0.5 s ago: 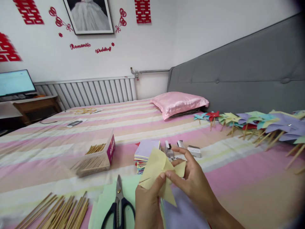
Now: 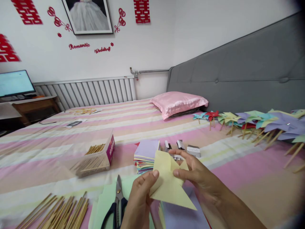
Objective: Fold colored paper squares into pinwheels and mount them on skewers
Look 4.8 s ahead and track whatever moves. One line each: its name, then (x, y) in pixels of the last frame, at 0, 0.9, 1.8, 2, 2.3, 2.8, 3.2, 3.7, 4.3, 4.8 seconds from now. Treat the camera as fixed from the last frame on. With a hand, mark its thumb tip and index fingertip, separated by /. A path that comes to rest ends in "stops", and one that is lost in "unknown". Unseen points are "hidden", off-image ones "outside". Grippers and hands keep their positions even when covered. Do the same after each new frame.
yellow paper pinwheel: (170, 179) (173, 196) (153, 175) (155, 176) (157, 172) (157, 169) (157, 169) (159, 167) (160, 170) (168, 171)
left hand: (161, 170)/(167, 168) (176, 185)/(176, 182) (153, 169)/(148, 158) (156, 170)/(151, 158) (158, 168)/(154, 159) (158, 168)/(157, 161) (162, 169)/(158, 160) (163, 171)/(163, 170) (161, 168)/(158, 159) (168, 171)/(168, 166)
right hand: (174, 171)/(172, 152) (173, 187)/(166, 156) (170, 193)/(158, 189) (168, 193)/(159, 192) (163, 193)/(163, 192) (163, 176)/(165, 181) (164, 173)/(167, 179) (164, 171)/(166, 179) (167, 170)/(174, 155) (171, 167)/(175, 148)

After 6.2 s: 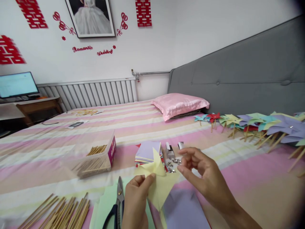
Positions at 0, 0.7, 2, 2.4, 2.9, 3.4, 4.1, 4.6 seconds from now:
yellow paper pinwheel: (157, 177) (156, 175) (161, 168) (162, 168) (161, 170) (162, 169) (163, 169) (153, 170)
left hand: (157, 176)/(154, 180) (157, 172)/(154, 170) (168, 174)/(166, 176) (167, 173)/(168, 177) (165, 173)/(166, 170) (169, 174)/(170, 170) (169, 175)/(167, 168) (155, 173)/(154, 170)
right hand: (178, 168)/(176, 156) (162, 193)/(161, 193) (166, 171)/(168, 179) (166, 172)/(169, 177) (167, 175)/(169, 180) (167, 174)/(170, 180) (167, 173)/(172, 181) (179, 171)/(175, 169)

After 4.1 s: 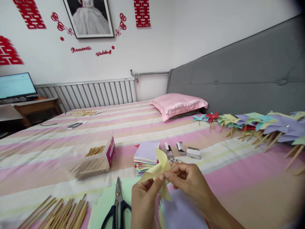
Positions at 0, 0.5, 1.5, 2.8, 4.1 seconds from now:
yellow paper pinwheel: (161, 170) (151, 170) (161, 171) (154, 170) (160, 171)
left hand: (166, 175)/(165, 168) (153, 174)/(152, 170) (164, 173)/(164, 184) (157, 173)/(156, 173) (166, 176)/(165, 185)
right hand: (164, 173)/(169, 181) (178, 171)/(174, 169) (175, 174)/(173, 176) (175, 170)/(171, 171) (167, 180)/(162, 182)

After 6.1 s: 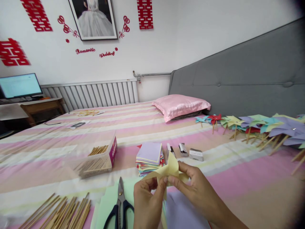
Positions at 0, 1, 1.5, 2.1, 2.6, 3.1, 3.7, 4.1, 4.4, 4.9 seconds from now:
yellow paper pinwheel: (169, 171) (171, 172) (173, 175) (169, 171) (170, 170) (175, 168) (184, 200) (179, 199) (172, 199) (171, 195)
wooden skewer: hidden hidden hidden hidden hidden (113, 193) (159, 175) (164, 177) (163, 179) (164, 184)
left hand: (167, 175)/(170, 174) (169, 177)/(172, 187) (171, 182)/(175, 186) unknown
right hand: (169, 176)/(162, 169) (169, 173)/(162, 164) (171, 179)/(164, 175) (169, 172)/(166, 173) (170, 172)/(166, 172) (176, 169)/(171, 167) (181, 195)/(180, 197) (177, 193)/(176, 196) (174, 191)/(172, 196) (174, 187)/(170, 189)

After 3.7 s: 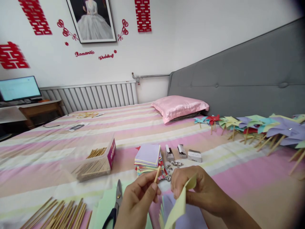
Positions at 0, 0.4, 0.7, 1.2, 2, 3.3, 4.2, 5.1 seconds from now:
yellow paper pinwheel: (180, 202) (175, 202) (168, 202) (167, 198) (168, 198) (168, 199) (168, 201) (170, 201)
wooden skewer: (156, 177) (160, 180) (160, 182) (161, 187) (161, 189) (161, 190) (161, 191) (164, 193)
left hand: (161, 181)/(162, 172) (163, 185)/(167, 180) (161, 185)/(165, 191) (164, 191)/(168, 186) (165, 192)/(169, 184) (165, 193)/(169, 186) (165, 192)/(170, 189) (166, 197)/(172, 192)
right hand: (177, 198)/(176, 200) (173, 196)/(172, 198) (171, 194)/(168, 199) (171, 190)/(166, 192) (170, 190)/(167, 191) (172, 192)/(168, 195) (172, 193)/(168, 194) (174, 190)/(177, 195)

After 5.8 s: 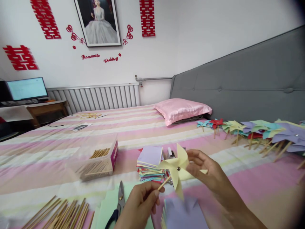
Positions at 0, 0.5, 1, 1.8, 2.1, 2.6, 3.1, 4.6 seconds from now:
yellow paper pinwheel: (178, 168) (171, 156) (170, 157) (173, 162) (172, 159) (172, 156) (177, 164) (174, 160)
silver thumbtack: (179, 169) (170, 156) (169, 157) (173, 162) (171, 159) (172, 156) (177, 164) (174, 160)
wooden skewer: (163, 184) (159, 175) (158, 176) (160, 177) (158, 176) (159, 175) (161, 180) (160, 179)
left hand: (161, 188)/(164, 192) (161, 181)/(161, 188) (160, 181)/(160, 186) (157, 182)/(161, 188) (157, 181)/(160, 186) (160, 180)/(161, 191) (161, 184)/(164, 190) (162, 182)/(164, 191)
right hand: (187, 162)/(185, 154) (175, 175)/(176, 180) (179, 170)/(180, 173) (194, 154)/(192, 153) (190, 157)/(189, 160) (178, 166)/(179, 169) (195, 155)/(192, 153) (186, 162)/(189, 162)

